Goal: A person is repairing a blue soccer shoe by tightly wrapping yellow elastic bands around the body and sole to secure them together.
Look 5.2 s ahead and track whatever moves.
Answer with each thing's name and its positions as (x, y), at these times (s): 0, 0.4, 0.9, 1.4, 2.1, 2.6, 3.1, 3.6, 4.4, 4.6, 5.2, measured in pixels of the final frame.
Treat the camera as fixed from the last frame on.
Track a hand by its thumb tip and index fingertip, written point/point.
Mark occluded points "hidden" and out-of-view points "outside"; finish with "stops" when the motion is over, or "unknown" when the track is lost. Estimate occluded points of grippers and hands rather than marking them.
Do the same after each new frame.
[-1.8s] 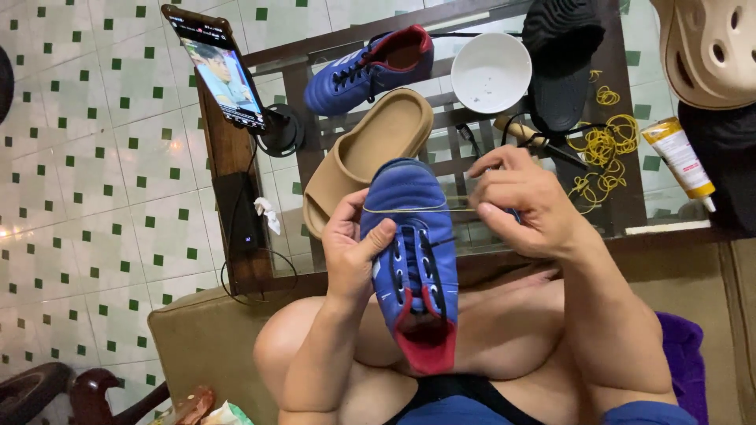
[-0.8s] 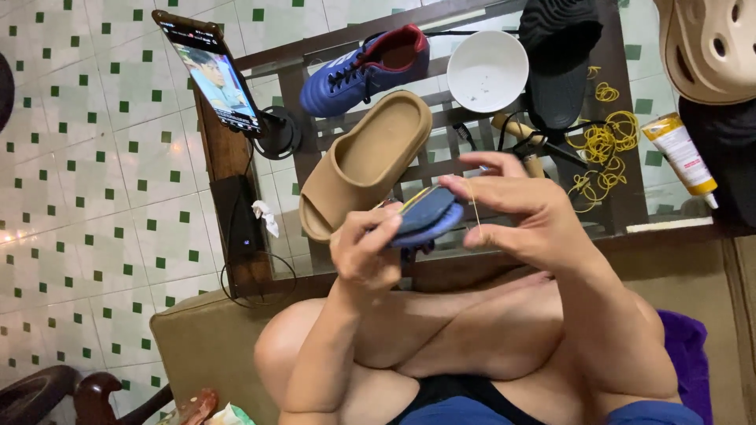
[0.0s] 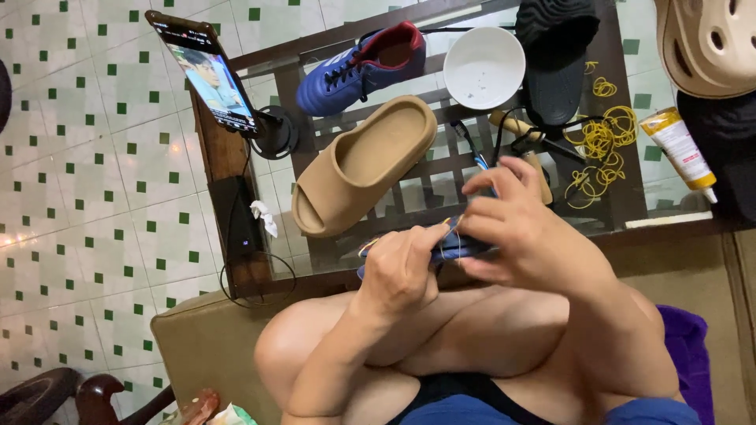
blue soccer shoe with red lining: (439, 246) (440, 255) (448, 268) (440, 264) (435, 257) (439, 289) (466, 255) (437, 261) (436, 260) (426, 253) (382, 244)
yellow rubber band: (456, 240) (444, 243) (457, 261) (444, 223) (435, 233) (429, 240) (446, 217) (418, 211) (440, 209) (411, 204) (422, 202)
left hand: (430, 249)/(445, 220) (421, 251)/(444, 217) (429, 267)/(455, 218) (457, 246)/(440, 205) (442, 240)/(455, 203) (417, 232)/(433, 245) (407, 234)/(410, 240) (431, 228)/(409, 215) (420, 212)/(422, 196) (409, 207)/(409, 192) (345, 187)/(366, 177)
right hand: (467, 264)/(468, 238) (444, 254)/(459, 239) (463, 275)/(467, 258) (447, 238)/(447, 217) (445, 245)/(446, 229) (434, 264)/(443, 252) (482, 198)/(485, 197) (426, 201)/(431, 191) (474, 156)/(438, 147) (438, 204)/(432, 200) (512, 209)/(519, 242)

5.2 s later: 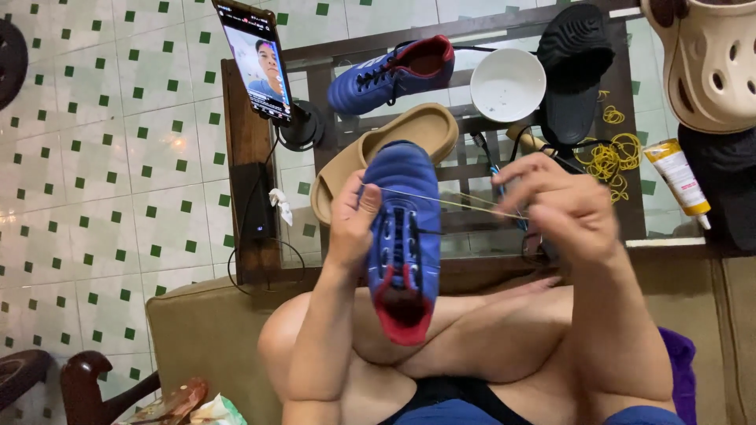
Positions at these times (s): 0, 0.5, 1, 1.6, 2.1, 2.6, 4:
blue soccer shoe with red lining: (403, 238) (416, 225) (473, 240) (456, 252) (446, 253) (451, 259) (469, 249)
yellow rubber band: (446, 201) (478, 164) (490, 228) (454, 236) (440, 208) (455, 218) (474, 205)
left hand: (375, 180)/(392, 174) (373, 199)/(379, 178) (475, 247)/(469, 218) (469, 237)/(461, 207) (433, 206)/(427, 193) (437, 215)/(432, 211) (469, 242)/(459, 211)
right hand: (533, 211)/(534, 245) (595, 160)/(580, 114) (485, 280)/(464, 213) (471, 255)/(468, 188) (458, 205)/(459, 212) (479, 215)/(459, 206) (488, 193)/(475, 167)

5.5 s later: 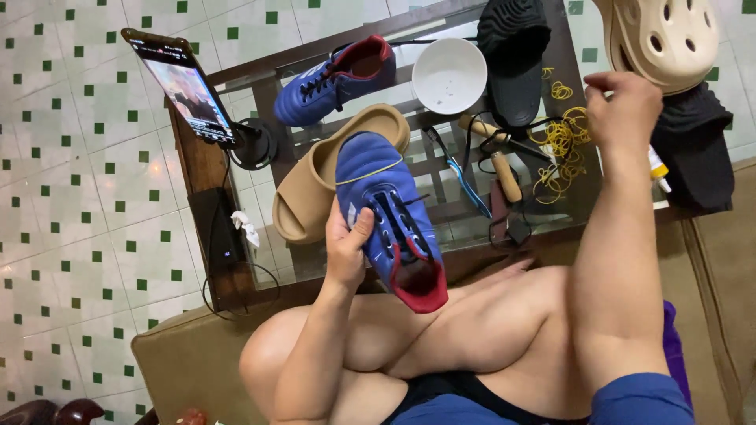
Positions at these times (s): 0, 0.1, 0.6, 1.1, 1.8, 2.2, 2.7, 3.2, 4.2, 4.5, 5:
blue soccer shoe with red lining: (389, 220) (387, 218) (381, 216) (381, 217) (382, 217) (382, 217) (381, 218) (375, 215) (414, 230) (412, 224) (422, 220)
yellow rubber band: (370, 172) (367, 172) (358, 172) (358, 171) (358, 170) (356, 170) (355, 171) (347, 169) (422, 180) (417, 181) (434, 198)
yellow rubber band: hidden hidden hidden hidden hidden hidden (537, 138) (549, 136) (490, 145) (467, 149) (493, 155)
left hand: (368, 211)/(365, 182) (365, 210)/(362, 182) (358, 210)/(356, 184) (358, 208)/(359, 191) (358, 208)/(359, 190) (357, 209)/(355, 185) (356, 210)/(356, 188) (350, 207)/(350, 185) (413, 242)/(399, 194) (405, 227)/(396, 197) (399, 246)/(390, 210)
right hand: (594, 91)/(591, 78) (582, 97)/(581, 86) (582, 110)/(583, 102) (599, 106)/(601, 99) (605, 84)/(600, 81) (612, 75)/(594, 85) (548, 134)/(567, 121) (582, 102)/(571, 119) (431, 193)/(439, 128) (442, 195)/(450, 125) (520, 187)/(469, 147)

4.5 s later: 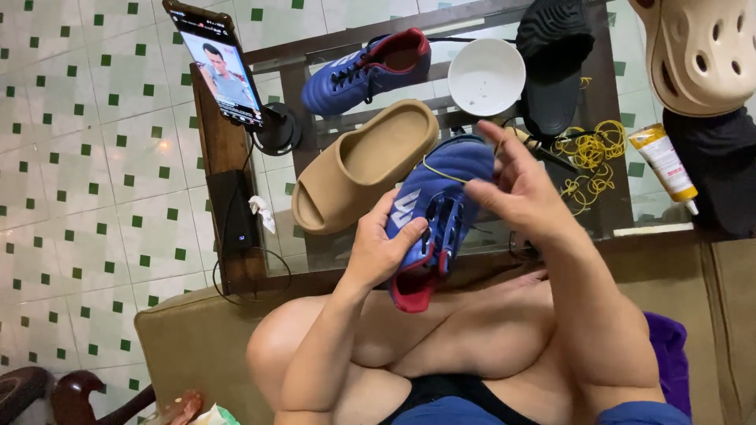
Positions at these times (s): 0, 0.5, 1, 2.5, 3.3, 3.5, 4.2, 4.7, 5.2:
blue soccer shoe with red lining: (437, 218) (451, 214) (451, 222) (401, 209) (396, 197) (423, 211) (409, 237) (429, 242) (431, 208)
yellow rubber band: (446, 175) (466, 193) (466, 201) (406, 161) (382, 156) (421, 194) (354, 226) (372, 238) (436, 165)
yellow rubber band: (501, 146) (531, 154) (477, 205) (416, 229) (471, 204) (502, 209) (454, 233) (440, 224) (427, 216)
left hand: (431, 220)/(422, 190) (425, 239)/(420, 201) (439, 237)/(435, 204) (392, 211)/(346, 179) (386, 210)/(365, 176) (408, 224)/(394, 185) (433, 241)/(438, 212) (441, 245)/(447, 208) (418, 222)/(393, 178)
right hand: (471, 191)/(484, 121) (554, 188)/(508, 144) (474, 236)/(477, 187) (496, 240)/(494, 237) (561, 231)/(492, 119) (525, 250)/(483, 144) (458, 283)/(438, 213) (444, 256)/(449, 225) (483, 179)/(463, 159)

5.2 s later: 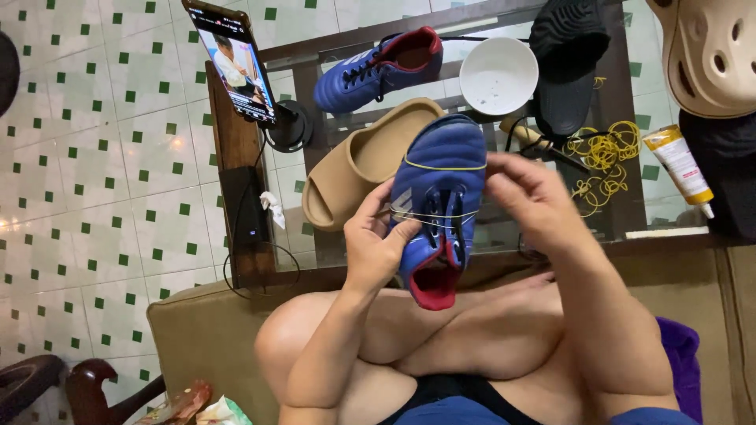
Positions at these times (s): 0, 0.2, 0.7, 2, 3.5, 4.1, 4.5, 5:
blue soccer shoe with red lining: (438, 209) (420, 203) (433, 209) (441, 206) (443, 203) (390, 176) (365, 186) (381, 189)
yellow rubber band: (444, 166) (419, 157) (437, 155) (434, 151) (445, 148) (373, 115) (335, 130) (349, 130)
yellow rubber band: (435, 217) (417, 210) (423, 212) (445, 206) (439, 210) (394, 176) (372, 185) (385, 185)
left hand: (425, 223)/(401, 179) (413, 212)/(386, 175) (416, 213)/(393, 175) (428, 210)/(435, 209) (414, 203)/(417, 166) (403, 221)/(383, 171) (376, 222)/(337, 186) (391, 223)/(357, 186)
right hand: (492, 181)/(472, 161) (451, 204)/(437, 206) (451, 206)/(448, 214) (459, 180)/(444, 186) (465, 203)/(453, 157) (432, 260)/(418, 177) (407, 298)/(423, 179) (476, 202)/(428, 180)

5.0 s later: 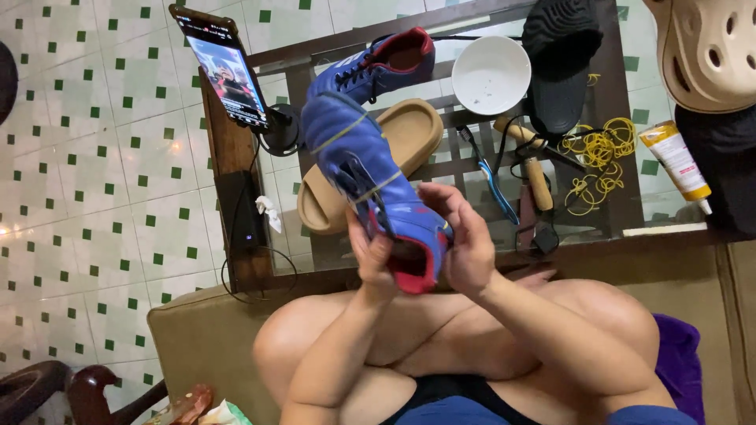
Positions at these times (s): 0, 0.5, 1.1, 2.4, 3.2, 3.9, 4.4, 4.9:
blue soccer shoe with red lining: (373, 191) (400, 190) (457, 264) (431, 226) (429, 212) (430, 229) (439, 233) (436, 246)
yellow rubber band: (339, 133) (378, 153) hidden (423, 293) (388, 274) (363, 260) (366, 259) (348, 241)
yellow rubber band: (377, 188) (418, 204) hidden (434, 252) (409, 178) hidden hidden (369, 231)
yellow rubber band: hidden hidden hidden (606, 130) (501, 195) (453, 198) (470, 234) (459, 240)
left hand: (384, 225)/(351, 189) (429, 262)/(370, 193) (467, 297)/(460, 211) (409, 224)/(437, 183) (431, 225)/(400, 188) (467, 254)/(466, 217) (464, 259)/(464, 229) (445, 270)/(434, 244)
right hand: (467, 203)/(420, 182) (431, 256)/(418, 210) (483, 285)/(473, 239) (624, 126)/(634, 130) (496, 225)/(484, 181) (476, 258)/(472, 206) (476, 265)/(464, 220) (497, 286)/(481, 194)

